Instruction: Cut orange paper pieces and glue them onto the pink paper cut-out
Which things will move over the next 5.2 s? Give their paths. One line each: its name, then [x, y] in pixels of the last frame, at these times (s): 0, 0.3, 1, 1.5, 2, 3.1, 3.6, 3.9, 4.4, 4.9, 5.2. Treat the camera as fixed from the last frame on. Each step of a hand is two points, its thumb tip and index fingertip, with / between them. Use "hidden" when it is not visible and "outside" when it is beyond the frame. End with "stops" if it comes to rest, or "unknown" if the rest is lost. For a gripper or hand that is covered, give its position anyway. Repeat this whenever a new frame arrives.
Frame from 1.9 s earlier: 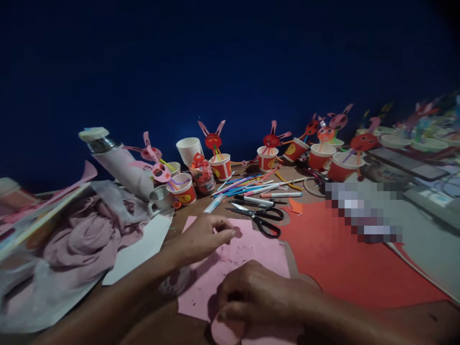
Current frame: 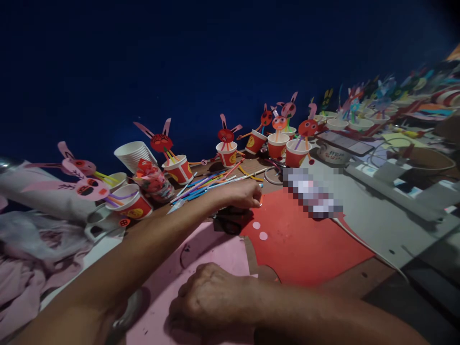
small orange paper piece: [261, 200] [261, 200] [256, 198] [257, 203] [192, 259] [184, 297] stops
clear tape roll: [132, 309] hidden hidden hidden hidden [119, 311] [119, 312] [106, 299] [107, 294] stops
white glue tube: [176, 205] [176, 205] [176, 205] [176, 205] [176, 205] [176, 205] [176, 205] [176, 205] [172, 212] [174, 210] [171, 236]
left hand: [256, 208]/[255, 211] [254, 198]/[258, 197] [260, 198]/[259, 193] [253, 200]/[253, 197] [167, 259]/[176, 256] [102, 320]/[108, 293] [119, 322]/[122, 287] [105, 306]/[107, 282] [157, 218]/[157, 220] [162, 219]/[167, 213] [144, 252]/[154, 238]
right hand: [174, 331]/[184, 317] [173, 330]/[183, 316] [180, 325]/[183, 323] [177, 327]/[186, 317] [205, 254]/[205, 262] unknown

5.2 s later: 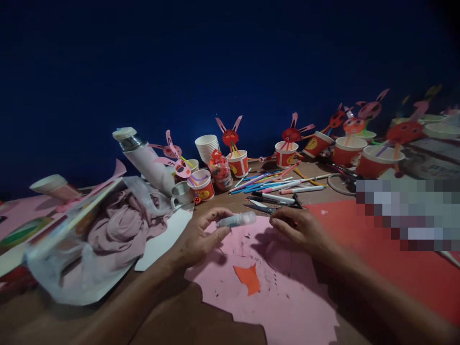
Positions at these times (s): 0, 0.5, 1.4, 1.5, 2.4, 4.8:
white glue tube: [236, 220] [236, 235] [236, 264] [237, 264] [248, 257] hidden
right hand: [273, 220]/[270, 224] [266, 227]/[262, 219] [259, 240]/[256, 232] [259, 240]/[255, 232] [255, 242]/[252, 233] [256, 250]/[255, 254]

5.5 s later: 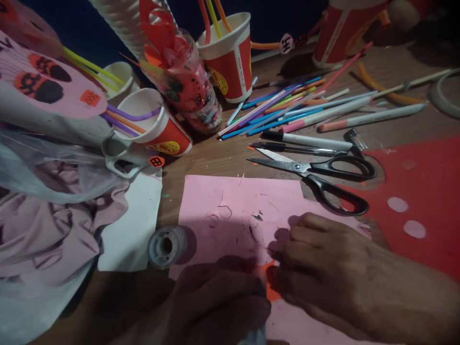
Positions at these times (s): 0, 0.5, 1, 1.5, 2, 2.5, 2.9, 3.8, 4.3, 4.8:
white glue tube: hidden [252, 340] [259, 318] [258, 310] [258, 316] [260, 316] [258, 313] [257, 316] [260, 320] [257, 320]
right hand: [286, 281]/[276, 283] [284, 284]/[276, 284] [295, 282]/[283, 279] [315, 263]/[300, 260] [402, 254]/[359, 242] [282, 330]/[277, 299] [282, 326]/[273, 293] [281, 328]/[275, 291] [279, 327]/[274, 290] [328, 281]/[314, 286]

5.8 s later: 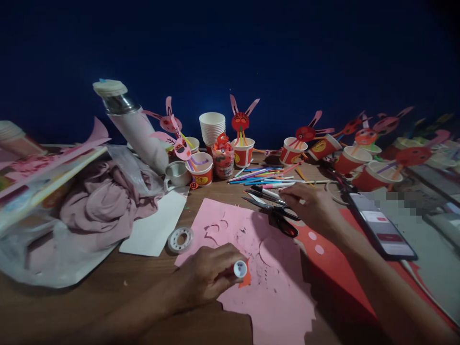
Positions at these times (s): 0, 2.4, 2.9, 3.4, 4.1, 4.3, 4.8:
black pen with clear barrel: [273, 198] [231, 235] [241, 231] [257, 236] [279, 293] [280, 308] [281, 323]
right hand: [283, 194]/[278, 196] [226, 230]/[228, 246] [232, 229]/[235, 243] [245, 232]/[242, 248] [261, 273]/[252, 278] [262, 279]/[254, 285] [264, 298]/[250, 294]

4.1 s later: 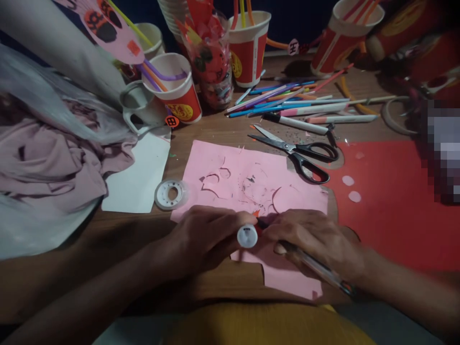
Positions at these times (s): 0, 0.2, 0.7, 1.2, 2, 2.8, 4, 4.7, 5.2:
black pen with clear barrel: [303, 257] [304, 275] [304, 293] [292, 307] [269, 309] [370, 276] [234, 174] [250, 168] [288, 183]
left hand: [248, 238]/[255, 230] [245, 236]/[253, 232] [246, 235]/[254, 233] [247, 236]/[249, 235] [247, 238]/[242, 237] unknown
right hand: [282, 244]/[266, 243] [283, 250]/[269, 250] [284, 274]/[263, 261] [273, 278]/[258, 266] [253, 278]/[242, 261] [319, 248]/[300, 246] [226, 180]/[231, 199] [238, 176]/[242, 195] [266, 185]/[262, 205]

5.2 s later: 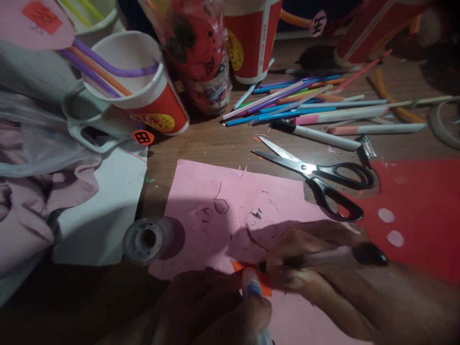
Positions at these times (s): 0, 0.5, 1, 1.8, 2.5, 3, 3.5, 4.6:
small orange paper piece: [259, 278] [259, 278] [259, 278] [244, 270] [267, 284] hidden hidden hidden
white glue tube: hidden [253, 335] [247, 322] outside [262, 329] [275, 317] outside outside
black pen with clear barrel: [323, 260] [382, 246] [329, 321] [310, 315] [352, 301] outside hidden outside
right hand: [292, 274]/[277, 279] [354, 251]/[329, 270] [313, 311]/[281, 298] [306, 303]/[277, 298] [324, 292]/[306, 288] [380, 331]/[358, 338] unknown

